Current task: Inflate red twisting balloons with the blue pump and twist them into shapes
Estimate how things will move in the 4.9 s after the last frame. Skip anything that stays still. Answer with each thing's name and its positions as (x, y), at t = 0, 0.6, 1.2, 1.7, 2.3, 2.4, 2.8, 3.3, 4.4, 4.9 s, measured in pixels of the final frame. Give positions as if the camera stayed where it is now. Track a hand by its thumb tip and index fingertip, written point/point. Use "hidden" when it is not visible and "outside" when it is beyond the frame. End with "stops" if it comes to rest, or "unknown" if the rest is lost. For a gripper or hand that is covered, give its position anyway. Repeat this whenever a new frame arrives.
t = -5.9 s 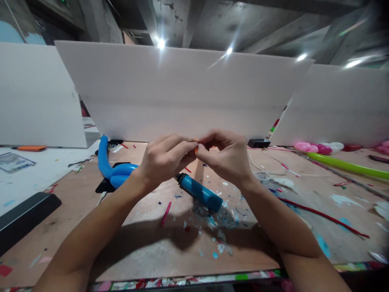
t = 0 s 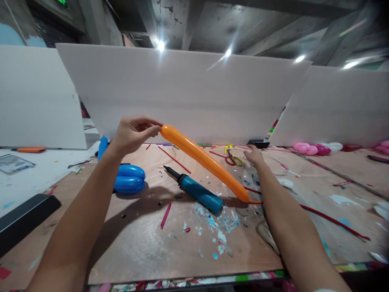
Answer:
orange twisting balloon: (205, 160) (210, 161) (208, 162) (213, 161) (216, 156) (218, 155) (218, 157) (216, 159) (216, 178) (212, 155)
left hand: (163, 130)/(163, 126) (196, 160)/(199, 155) (191, 155)/(197, 151) (190, 153)/(186, 148) (191, 151)/(194, 148) (191, 150)/(196, 149) (193, 151)/(197, 149) (190, 153)/(194, 152) (189, 149)/(191, 154) (191, 152)/(189, 159)
right hand: (241, 146)/(242, 145) (193, 167)/(190, 152) (197, 164)/(200, 151) (198, 160)/(194, 155) (201, 151)/(200, 150) (202, 149)/(201, 149) (201, 151)/(200, 152) (199, 152)/(197, 154) (197, 149)/(196, 150) (199, 148)/(197, 149)

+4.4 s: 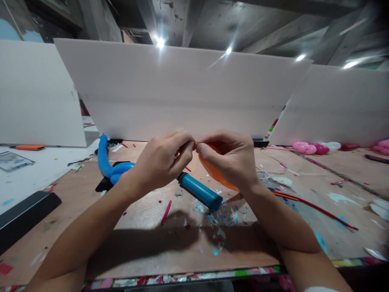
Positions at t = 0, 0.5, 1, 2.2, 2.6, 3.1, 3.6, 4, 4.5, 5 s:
orange twisting balloon: (218, 174) (214, 152) (217, 173) (213, 176) (215, 173) (210, 158) (205, 165) (211, 163) (210, 164) (214, 161)
left hand: (191, 147)/(192, 152) (192, 150)/(190, 157) (190, 149)/(190, 155) (186, 148)/(182, 154) (181, 147)/(178, 155) (186, 155)/(184, 164) (189, 156)/(185, 165) (189, 155)/(184, 164) (188, 160)/(187, 170) (191, 154)/(187, 166)
right hand: (199, 146)/(197, 147) (201, 145)/(199, 146) (197, 147)/(196, 147) (193, 148)/(192, 150) (192, 150)/(193, 152) (197, 154)/(191, 153) (199, 157)/(190, 155) (200, 158)/(191, 156) (199, 159)/(195, 160) (198, 153)/(200, 157)

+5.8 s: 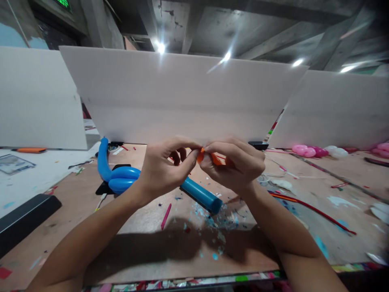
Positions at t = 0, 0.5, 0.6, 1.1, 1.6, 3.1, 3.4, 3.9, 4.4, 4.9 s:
orange twisting balloon: (218, 161) (213, 180) (214, 180) (213, 181) (212, 166) (213, 160) (215, 162) (215, 156) (208, 172) (207, 161)
left hand: (199, 153)/(204, 149) (199, 151)/(203, 149) (198, 152)/(201, 148) (197, 150)/(204, 151) (194, 152)/(202, 152) (189, 153)/(193, 152) (191, 153)/(192, 156) (196, 151)/(194, 153) (195, 146)/(191, 149) (195, 143)/(193, 147)
right hand: (207, 152)/(206, 153) (204, 151)/(205, 152) (204, 150)/(204, 152) (205, 149)/(204, 150) (201, 156)/(199, 154) (199, 159)/(191, 160) (201, 156)/(196, 162) (200, 152)/(197, 153) (198, 150)/(199, 157) (198, 146)/(195, 143)

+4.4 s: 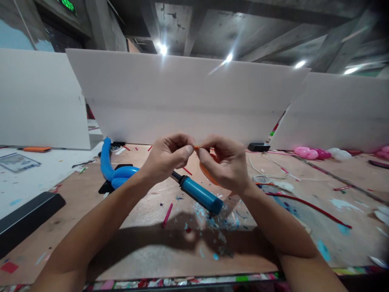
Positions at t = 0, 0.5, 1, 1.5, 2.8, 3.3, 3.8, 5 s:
orange twisting balloon: (210, 173) (209, 161) (210, 169) (214, 163) (311, 184) (268, 145) (237, 118) (153, 187)
left hand: (197, 147)/(193, 149) (197, 144)/(195, 148) (192, 144)/(193, 146) (185, 145)/(188, 143) (186, 151)/(172, 156) (179, 156)/(178, 156) (179, 133)/(181, 135) (125, 164)/(119, 163)
right hand: (200, 150)/(201, 157) (200, 147)/(197, 144) (196, 142)/(195, 145) (191, 151)/(190, 152) (222, 134)/(222, 141) unknown

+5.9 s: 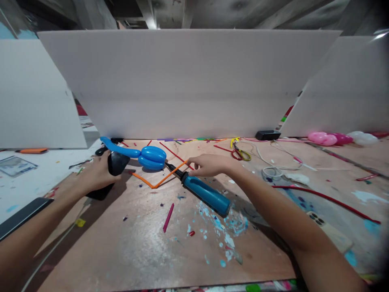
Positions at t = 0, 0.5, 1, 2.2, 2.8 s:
black smartphone with white cable: (144, 157) (174, 138) (180, 139) (182, 144) (181, 147)
right hand: (190, 174)/(188, 167) (172, 159)/(168, 143) (187, 146)/(175, 145) (184, 160)/(177, 152) (183, 164)/(177, 153)

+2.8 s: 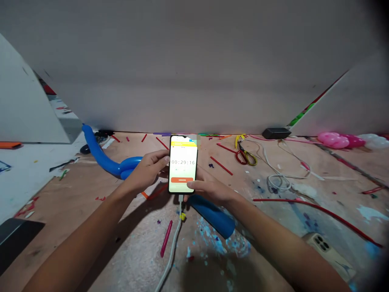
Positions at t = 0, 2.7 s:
left hand: (174, 158)/(180, 154) (143, 117)/(141, 119)

